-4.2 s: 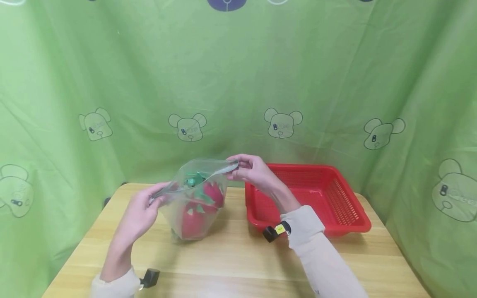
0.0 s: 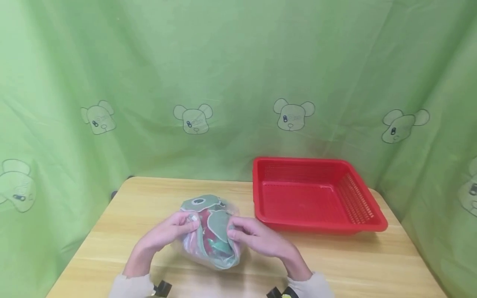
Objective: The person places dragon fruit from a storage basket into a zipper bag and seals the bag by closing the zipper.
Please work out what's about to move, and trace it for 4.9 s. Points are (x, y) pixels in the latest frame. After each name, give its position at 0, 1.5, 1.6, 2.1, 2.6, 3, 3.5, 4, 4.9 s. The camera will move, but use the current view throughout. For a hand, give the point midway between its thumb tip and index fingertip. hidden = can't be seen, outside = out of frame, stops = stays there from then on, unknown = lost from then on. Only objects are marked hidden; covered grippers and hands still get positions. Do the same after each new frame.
clear zipper bag of dragon fruit: (212, 231) (209, 207) (209, 204) (208, 199) (207, 200) (206, 202) stops
left hand: (212, 226) (204, 208) (203, 207) (195, 209) (186, 225) (179, 231) (185, 228) stops
right hand: (240, 236) (219, 235) (222, 231) (230, 218) (244, 225) (242, 236) stops

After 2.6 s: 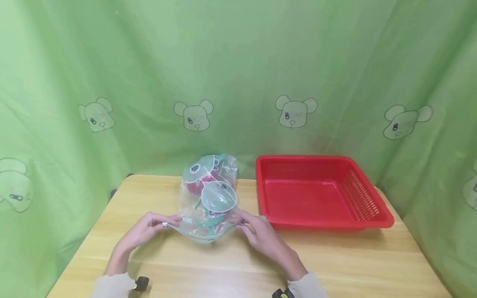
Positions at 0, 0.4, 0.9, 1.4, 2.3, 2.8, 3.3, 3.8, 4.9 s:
right hand: (247, 223) (245, 234) stops

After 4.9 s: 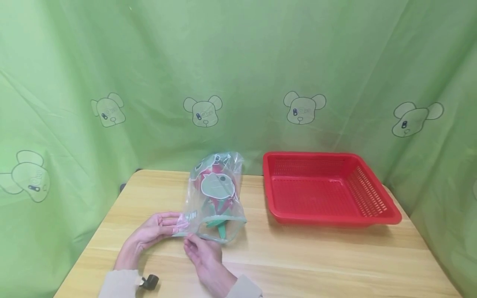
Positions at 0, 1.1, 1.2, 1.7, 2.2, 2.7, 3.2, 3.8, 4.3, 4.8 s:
right hand: (202, 232) (215, 231) (215, 231) (220, 231) (222, 231) (226, 232) (231, 231) (241, 227) (247, 226) (255, 226)

